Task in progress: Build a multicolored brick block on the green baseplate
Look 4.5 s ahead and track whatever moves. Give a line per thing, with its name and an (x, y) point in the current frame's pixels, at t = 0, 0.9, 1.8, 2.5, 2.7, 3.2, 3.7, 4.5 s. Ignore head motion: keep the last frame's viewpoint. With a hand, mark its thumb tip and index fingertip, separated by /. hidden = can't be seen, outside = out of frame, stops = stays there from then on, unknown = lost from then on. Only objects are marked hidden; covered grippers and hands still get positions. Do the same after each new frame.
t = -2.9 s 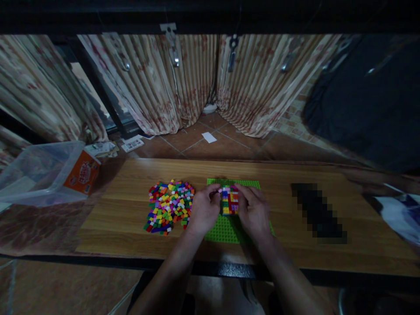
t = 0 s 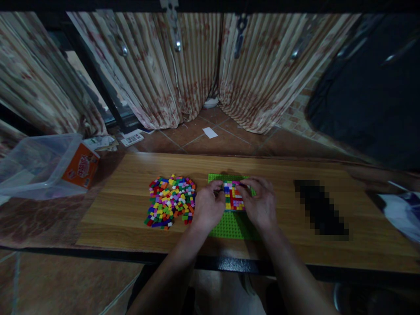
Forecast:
small dark green brick: (217, 192) (217, 192) (217, 193) (215, 191) (215, 191) (215, 190) (226, 187) (227, 188)
right hand: (240, 184)/(239, 184) (243, 188)/(238, 186) (245, 190)/(234, 187) (247, 190)/(237, 183) (246, 189)/(237, 183) (239, 190)/(231, 185) (231, 193)/(227, 188) (230, 193)/(227, 190)

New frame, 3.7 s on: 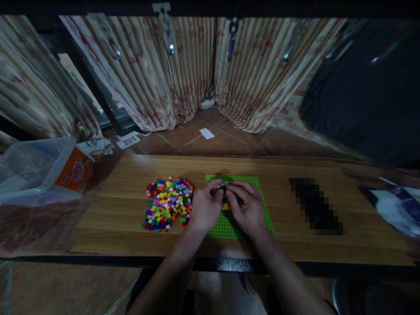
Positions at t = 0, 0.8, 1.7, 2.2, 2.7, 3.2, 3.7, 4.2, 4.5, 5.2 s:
small dark green brick: (223, 187) (224, 189) (239, 185) (239, 183) (240, 181) hidden hidden hidden hidden hidden
left hand: (220, 191)/(225, 182) (222, 192)/(228, 184) (220, 193)/(223, 185) (220, 193)/(224, 186) (220, 194)/(224, 186) (221, 194)/(224, 186) (213, 191)/(217, 184) (187, 205)/(196, 205) (189, 200)/(196, 203) (221, 195)/(227, 184)
right hand: (228, 193)/(224, 189) (228, 193)/(224, 190) (242, 188)/(239, 188) (240, 186)/(240, 181) (240, 181)/(239, 180) (238, 181)/(238, 181) (238, 182)/(238, 183) (247, 180)/(243, 182) (250, 181)/(246, 181) (227, 195)/(219, 191)

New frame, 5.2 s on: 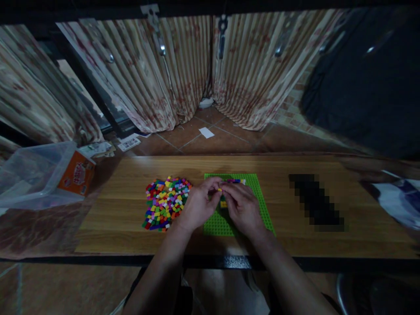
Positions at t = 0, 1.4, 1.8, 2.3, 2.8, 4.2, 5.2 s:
small yellow brick: (220, 190) hidden (240, 181) (243, 182) (243, 181) hidden hidden
left hand: (219, 193)/(225, 182) (214, 188)/(220, 184) (215, 189)/(220, 185) (216, 189)/(222, 186) (217, 190)/(222, 187) (226, 191)/(230, 183) (182, 195)/(188, 196)
right hand: (225, 193)/(217, 189) (244, 182)/(239, 181) (239, 183)/(240, 181) (238, 183)/(242, 177) (238, 183)/(244, 175) (226, 195)/(224, 192) (244, 183)/(243, 181)

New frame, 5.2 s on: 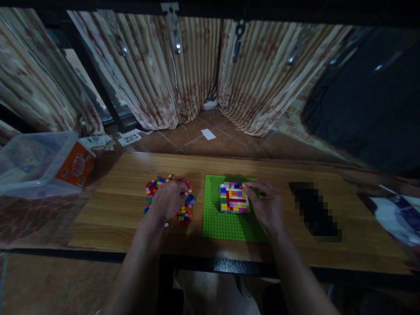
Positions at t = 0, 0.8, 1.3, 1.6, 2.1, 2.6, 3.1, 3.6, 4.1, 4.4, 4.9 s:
small white brick: hidden (200, 187) (215, 195) (217, 196) (218, 197) (218, 195) (218, 194) (223, 192) (224, 192) (225, 192) (238, 187)
left hand: (182, 194)/(188, 196) (198, 188)/(203, 191) (212, 196)/(220, 191) (214, 199)/(223, 190) (216, 199)/(224, 190) (216, 199)/(224, 189) (214, 197)/(223, 186) (219, 196)/(227, 184) (222, 196)/(227, 181) (222, 196)/(226, 181) (220, 195)/(226, 186)
right hand: (246, 187)/(244, 185) (243, 188)/(245, 185) (243, 187)/(245, 182) (244, 185)/(245, 182) (243, 184)/(244, 183) (243, 185)/(244, 183) (257, 180)/(255, 184) (239, 191)/(235, 184) (226, 195)/(222, 192) (227, 196)/(222, 193) (238, 190)/(237, 188)

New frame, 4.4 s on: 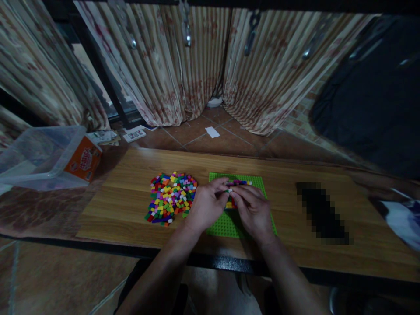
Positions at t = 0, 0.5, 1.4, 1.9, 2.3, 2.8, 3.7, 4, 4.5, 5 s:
small white brick: (230, 190) (244, 185) hidden hidden hidden (253, 185) (250, 184) stops
left hand: (227, 194)/(231, 179) (225, 193)/(232, 184) (225, 188)/(230, 189) (225, 188)/(228, 190) (224, 188)/(227, 191) (224, 188)/(227, 191) (223, 188)/(227, 191) (222, 188)/(228, 190) (223, 184)/(226, 190) (222, 189)/(227, 185)
right hand: (232, 194)/(227, 191) (244, 188)/(243, 187) (258, 183)/(254, 182) (253, 186)/(250, 185) (254, 189)/(250, 185) (253, 187)/(250, 185) (252, 185)/(254, 181) (252, 184)/(252, 180) stops

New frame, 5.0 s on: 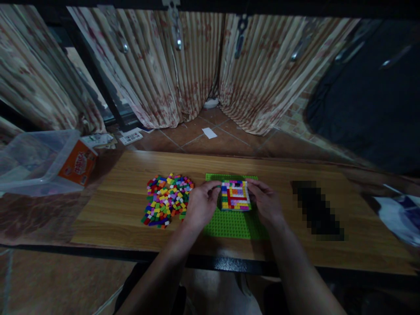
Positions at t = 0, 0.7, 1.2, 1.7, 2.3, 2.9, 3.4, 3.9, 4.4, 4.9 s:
small yellow brick: hidden hidden hidden hidden hidden hidden hidden (224, 185) (230, 188) (240, 185)
left hand: (218, 189)/(223, 185) (222, 187)/(223, 184) (224, 188)/(222, 185) (225, 187)/(222, 183) (213, 186)/(214, 180) (171, 177)/(172, 178) (175, 169)/(180, 169) (223, 190)/(224, 182) (227, 193)/(230, 183) (219, 187)/(220, 179)
right hand: (247, 183)/(246, 181) (247, 182)/(246, 181) (247, 183)/(245, 181) (247, 183)/(246, 181) (247, 184)/(245, 181) (247, 185)/(244, 182) (254, 180)/(250, 180) (235, 191)/(229, 183) (233, 192)/(225, 187) (241, 187)/(237, 186)

